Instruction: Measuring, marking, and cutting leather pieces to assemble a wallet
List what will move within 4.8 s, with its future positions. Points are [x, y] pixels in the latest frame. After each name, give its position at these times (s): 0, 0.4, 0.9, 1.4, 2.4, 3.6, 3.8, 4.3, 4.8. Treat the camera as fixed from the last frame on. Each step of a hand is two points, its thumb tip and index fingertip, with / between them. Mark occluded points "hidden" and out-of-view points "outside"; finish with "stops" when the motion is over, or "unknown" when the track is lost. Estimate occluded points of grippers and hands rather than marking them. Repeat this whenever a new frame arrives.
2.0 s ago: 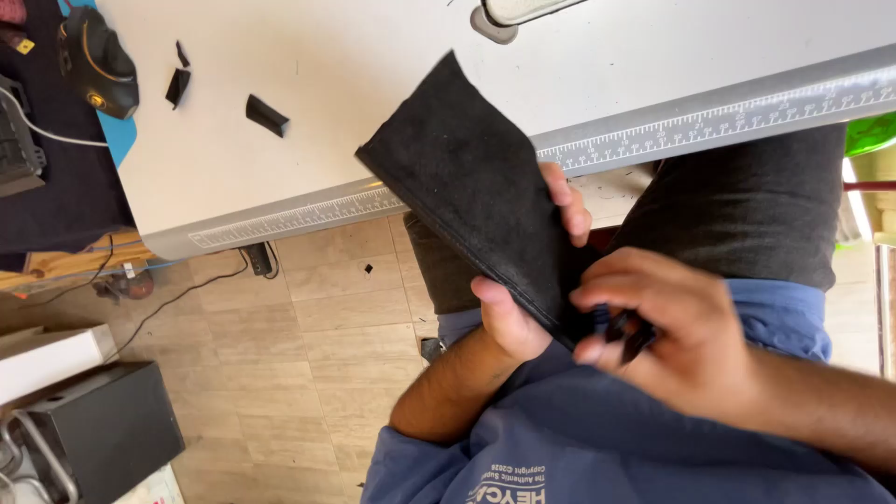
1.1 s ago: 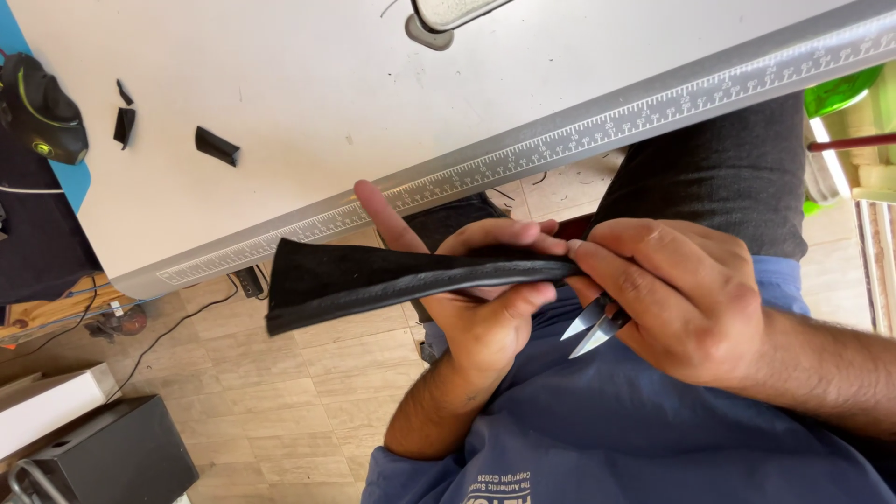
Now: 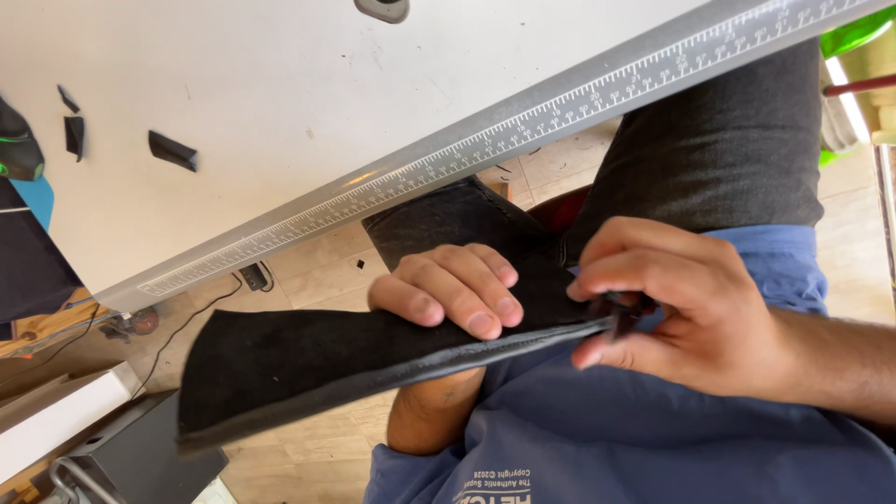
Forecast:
black leather wallet interior with card slots: [413, 347] [428, 338] [410, 278] [403, 289] [396, 311] [392, 326] [393, 313] [390, 320] [385, 328]
black thread snips: [623, 311] [643, 313] [608, 349] [593, 273] [550, 273] [553, 270] [588, 243] [543, 274] [538, 279]
left hand: [423, 325]/[438, 318] [485, 334]/[423, 268] [488, 290]/[346, 219] [482, 286]/[329, 223] [494, 283]/[343, 238] [505, 295]/[353, 247] [500, 288]/[359, 236] [500, 290]/[361, 245] [490, 292]/[349, 253]
right hand: [580, 370]/[577, 290] [573, 330]/[580, 277] [560, 319]/[569, 280] [600, 296]/[573, 238] [552, 305]/[548, 233] [558, 288]/[548, 237] [594, 269]/[583, 200] [549, 302]/[542, 235] [548, 311]/[539, 231]

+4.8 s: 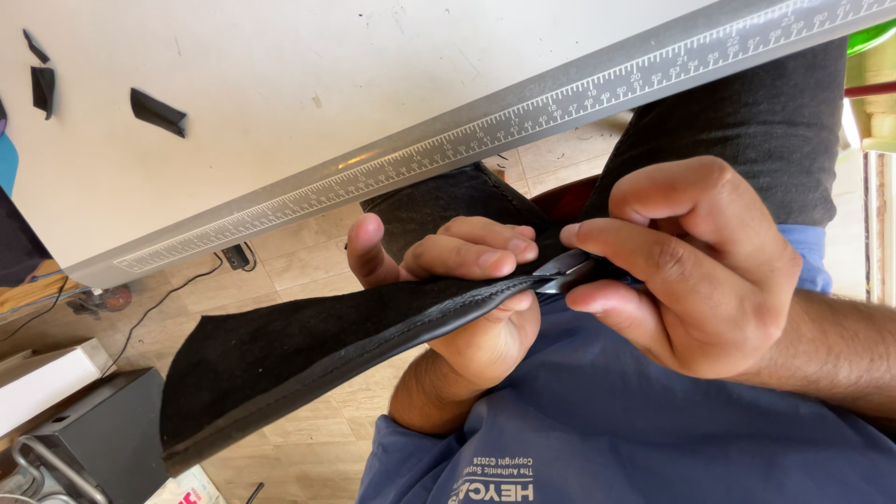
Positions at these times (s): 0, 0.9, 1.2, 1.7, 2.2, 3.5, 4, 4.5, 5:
black leather wallet interior with card slots: [399, 316] [394, 323] [380, 309] [506, 222] [424, 260] [379, 359] stops
black thread snips: [574, 270] [552, 257] [655, 212] [679, 239] [631, 314] [549, 313] [552, 314] [547, 321] [541, 318]
left hand: [513, 282]/[361, 233] [510, 280]/[363, 233] [486, 269]/[354, 228] [567, 296]/[502, 176] [518, 315]/[375, 174] [422, 321]/[310, 259] [432, 329]/[317, 274] [422, 329]/[322, 277] [454, 327]/[325, 274]
right hand: [587, 305]/[574, 218] [565, 296]/[549, 204] [665, 236]/[634, 178] [678, 275]/[662, 203] [627, 343]/[616, 290] [546, 351]/[552, 292] [543, 353]/[552, 290] [546, 367]/[540, 291] [548, 352]/[543, 290]

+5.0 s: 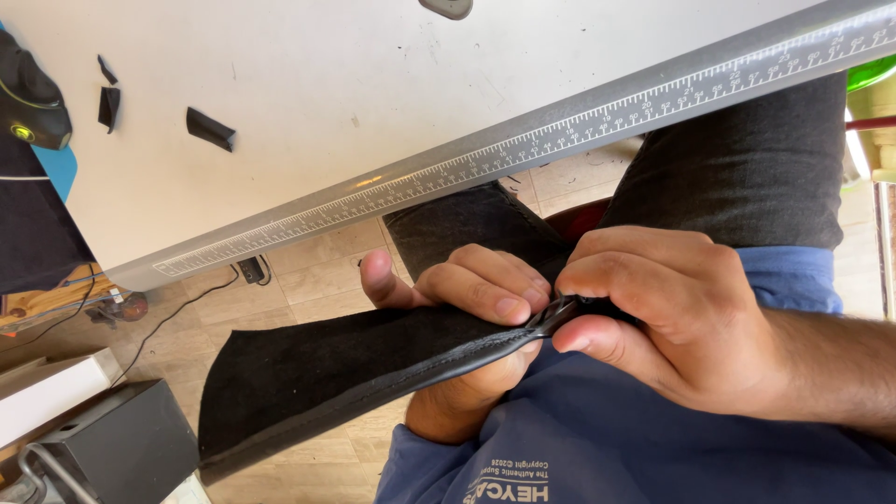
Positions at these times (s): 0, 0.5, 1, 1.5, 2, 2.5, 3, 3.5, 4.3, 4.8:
black leather wallet interior with card slots: [413, 350] [421, 356] [426, 363] [428, 348] [445, 354] [491, 293] [515, 236] [537, 232] [571, 186] [539, 102]
black thread snips: [563, 314] [567, 315] [564, 331] [569, 323] [585, 322] [683, 228] [663, 252] [694, 188] [809, 113] outside
left hand: [481, 320]/[367, 266] [465, 323]/[466, 321] [446, 331]/[475, 332] [448, 317]/[481, 323] [468, 320]/[499, 321] [496, 311]/[523, 324] [458, 259]/[336, 199] [482, 220]/[444, 191] [462, 210]/[442, 205] [411, 123]/[405, 97]
right hand: [570, 344]/[565, 289] [572, 351]/[565, 289] [571, 365]/[570, 301] [579, 351]/[568, 299] [592, 348]/[584, 305] [728, 256]/[658, 236] [604, 278]/[616, 252] [652, 185]/[633, 173] [692, 109]/[731, 88] outside

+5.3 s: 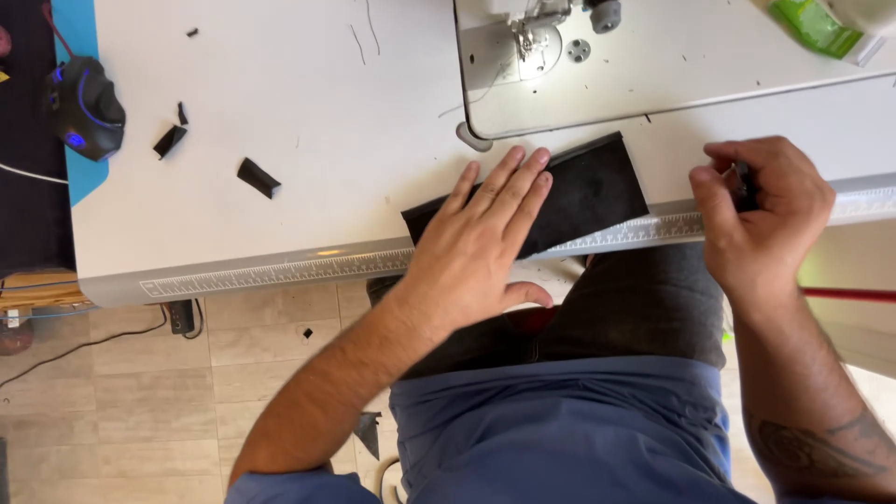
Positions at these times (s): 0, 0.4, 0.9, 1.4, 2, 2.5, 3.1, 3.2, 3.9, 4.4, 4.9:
black leather wallet interior with card slots: [539, 200] [520, 210] [519, 218] [483, 199] [485, 196] [482, 197] [504, 232] [506, 237] [531, 256] [532, 267] [526, 271]
black thread snips: [742, 185] [734, 69] [740, 49] stops
left hand: [552, 305]/[550, 174] [409, 218]/[380, 194] [416, 209]/[409, 215] [402, 270]/[392, 259] [458, 251]/[412, 161] [428, 245]/[405, 210] [510, 356]/[454, 247] [520, 422]/[474, 259] [506, 261]/[481, 216] [498, 268]/[488, 233] [490, 259]/[492, 237]
right hand: [706, 165]/[710, 154] [715, 92]/[737, 34] [592, 174]/[578, 145] [577, 232]/[573, 204] [520, 269]/[542, 174] [573, 216]/[564, 204] [545, 291]/[563, 228] [515, 349]/[553, 231] [581, 249]/[575, 208] [572, 260]/[579, 232] [564, 259]/[571, 233]

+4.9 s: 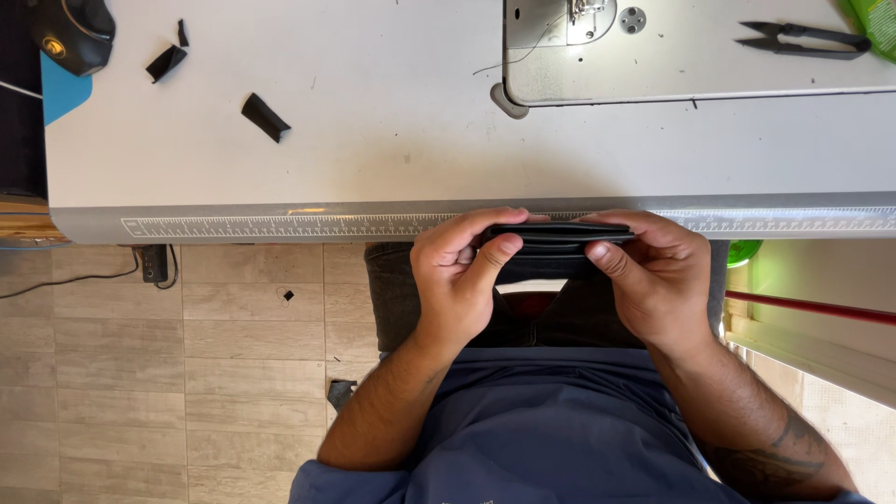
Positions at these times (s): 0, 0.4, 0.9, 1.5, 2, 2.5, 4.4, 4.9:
black leather wallet interior with card slots: [552, 252] [557, 232] [522, 231] [503, 171] [503, 171] [497, 179] hidden outside
left hand: [523, 235]/[526, 212] [466, 249]/[495, 176] [488, 308]/[489, 288] [491, 236]/[462, 196] [307, 218]/[306, 196] [266, 166]/[254, 158] outside outside
right hand: [589, 244]/[599, 218] [615, 214]/[613, 179] [577, 211]/[602, 206] [626, 159]/[653, 145] [722, 183]/[735, 186] [518, 157]/[513, 90] unknown

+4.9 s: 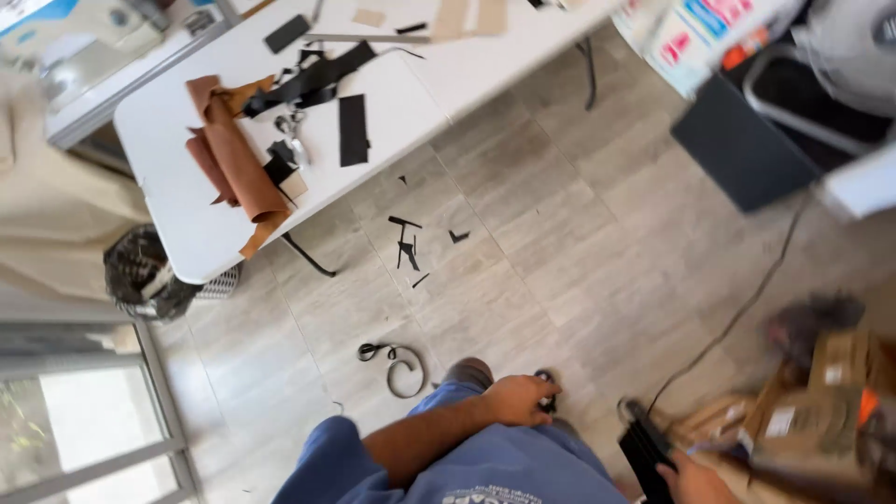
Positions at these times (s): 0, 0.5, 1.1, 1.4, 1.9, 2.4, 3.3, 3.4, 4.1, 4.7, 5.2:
black leather wallet interior with card slots: [648, 459] [504, 206] [435, 102] [400, 89] [391, 85] [391, 85] [411, 38] [411, 36] [394, 82] [394, 93] [361, 90]
black rectangular leather panel: [353, 130] [353, 130] [353, 130] [353, 130] [347, 111] [347, 65] [356, 21] [369, 45] [354, 39] stops
left hand: [551, 422]/[558, 387] [487, 206]/[481, 205] [410, 129]/[407, 132] [392, 131]/[384, 135] [359, 141]/[329, 137] [354, 85]/[344, 71] [362, 64]/[354, 40] [369, 90]/[356, 67] [374, 107]/[367, 110] [372, 108]/[366, 115] [363, 92]/[357, 88]
right hand: [656, 441]/[664, 431] [508, 196]/[513, 189] [457, 74]/[458, 67] [420, 51]/[417, 47] [493, 73]/[498, 75] [429, 69]/[427, 64] [434, 24]/[430, 24] [435, 21]/[430, 23] [415, 57]/[416, 54] [417, 66]/[418, 66] [367, 89]/[350, 87]

